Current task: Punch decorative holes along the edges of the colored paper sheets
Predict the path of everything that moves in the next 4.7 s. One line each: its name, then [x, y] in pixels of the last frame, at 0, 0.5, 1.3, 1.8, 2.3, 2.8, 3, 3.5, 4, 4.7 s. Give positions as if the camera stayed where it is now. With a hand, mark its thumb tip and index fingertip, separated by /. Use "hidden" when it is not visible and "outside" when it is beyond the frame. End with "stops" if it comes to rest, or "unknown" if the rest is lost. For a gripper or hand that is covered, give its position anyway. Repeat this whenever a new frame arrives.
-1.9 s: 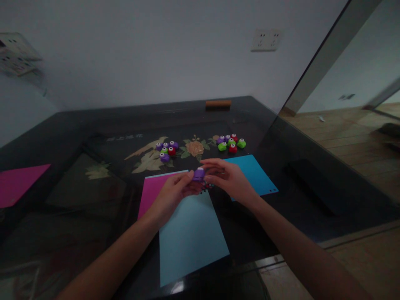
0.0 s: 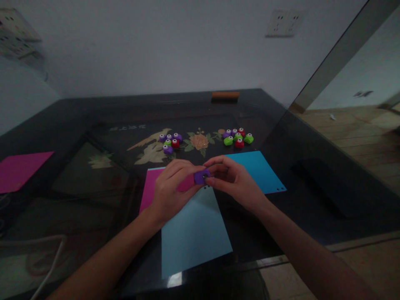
purple craft punch: [201, 178] [201, 174] [200, 176] [199, 173] [199, 175] [198, 173] [200, 178] [207, 167] [235, 146] [229, 143]
left hand: [204, 181]/[207, 170] [204, 182]/[203, 169] [205, 185]/[203, 169] [202, 177]/[200, 167] [203, 179]/[201, 168] [196, 164]/[198, 178] [199, 168]/[201, 183] [198, 170]/[199, 182] [193, 175]/[197, 178] [203, 205]/[199, 189]
right hand: [205, 183]/[206, 166] [205, 185]/[203, 167] [205, 186]/[202, 167] [202, 185]/[204, 173] [202, 187]/[204, 175] [205, 182]/[203, 164] [202, 185]/[196, 166] [206, 170]/[206, 159] [233, 147]/[234, 143] [227, 144]/[227, 139]

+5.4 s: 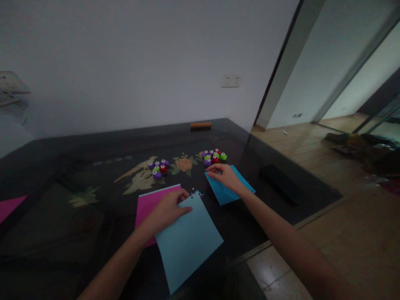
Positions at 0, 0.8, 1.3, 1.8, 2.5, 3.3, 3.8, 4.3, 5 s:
light blue paper sheet: [187, 236] [198, 186] [201, 173] [200, 174] [209, 173] [233, 180] [231, 182] stops
left hand: [192, 208]/[192, 201] [199, 203]/[203, 205] [176, 178]/[177, 174] [180, 182]/[180, 182] [193, 180]/[192, 182] [220, 187]/[222, 188] [217, 189]/[219, 184] [217, 190]/[219, 184] [215, 172]/[212, 166]
right hand: [207, 173]/[207, 171] [210, 177]/[202, 178] [215, 170]/[210, 164] [215, 171]/[211, 166] [222, 165]/[221, 166] [243, 171]/[242, 169] [240, 174]/[239, 171] [240, 175]/[239, 168] [244, 172]/[241, 167]

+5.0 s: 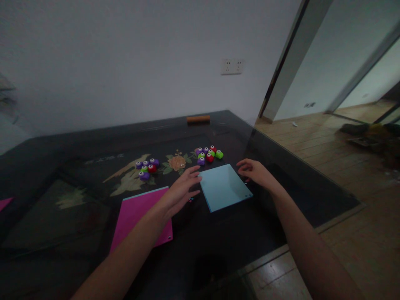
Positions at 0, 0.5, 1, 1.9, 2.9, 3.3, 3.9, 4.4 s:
left hand: [202, 176]/[201, 167] [202, 176]/[201, 168] [205, 178]/[203, 168] [214, 210]/[226, 204] [211, 198]/[222, 190] [134, 191]/[144, 189] [137, 208]/[133, 198] [138, 210]/[135, 199]
right hand: [240, 173]/[237, 167] [240, 175]/[235, 170] [239, 174]/[235, 170] [226, 168]/[222, 167] [231, 164]/[227, 163] [217, 163]/[214, 163] [153, 208]/[158, 190] [156, 209]/[160, 190]

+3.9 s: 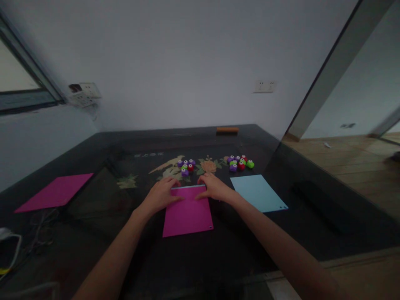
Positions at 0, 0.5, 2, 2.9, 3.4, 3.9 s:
magenta paper sheet: [189, 209] [188, 209] [195, 178] [190, 175] [190, 174] [164, 156]
left hand: [183, 197]/[179, 188] [182, 199]/[179, 190] [181, 183]/[181, 189] [185, 188]/[180, 195] [186, 189]/[183, 197] [173, 172]/[171, 176]
right hand: [196, 199]/[198, 186] [197, 202]/[199, 187] [212, 168]/[212, 164] [204, 174]/[203, 175] [205, 171]/[206, 175] [206, 172]/[203, 177]

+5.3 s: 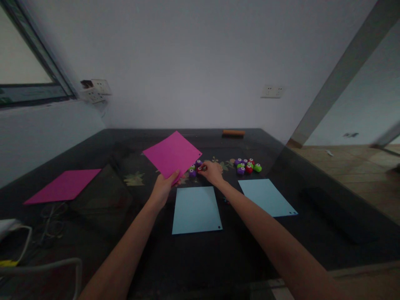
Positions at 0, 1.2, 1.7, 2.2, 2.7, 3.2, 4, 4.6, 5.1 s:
magenta paper sheet: [173, 155] [199, 167] [200, 168] [199, 169] [198, 169] [199, 170] [198, 178] stops
red craft punch: [202, 168] [236, 181] [239, 180] [240, 179] [241, 178] stops
left hand: [181, 170]/[181, 173] [209, 188]/[208, 193] [214, 191]/[213, 199] [212, 193]/[211, 203] [213, 194]/[211, 204] [213, 194]/[211, 204] [213, 200]/[209, 209] stops
right hand: [198, 171]/[201, 169] [233, 188]/[230, 176] [234, 188]/[231, 178] [237, 187]/[234, 179] [237, 187]/[234, 179] stops

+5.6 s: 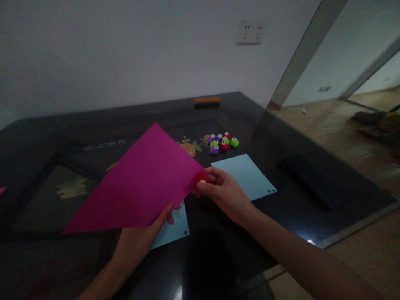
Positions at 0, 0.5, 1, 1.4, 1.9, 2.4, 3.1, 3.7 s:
left hand: [172, 207]/[170, 220] [172, 210]/[170, 220] [170, 208]/[170, 221] [171, 206]/[170, 222] [170, 210]/[169, 221] [169, 217]/[172, 217] [168, 214]/[172, 218] [170, 218]/[173, 217]

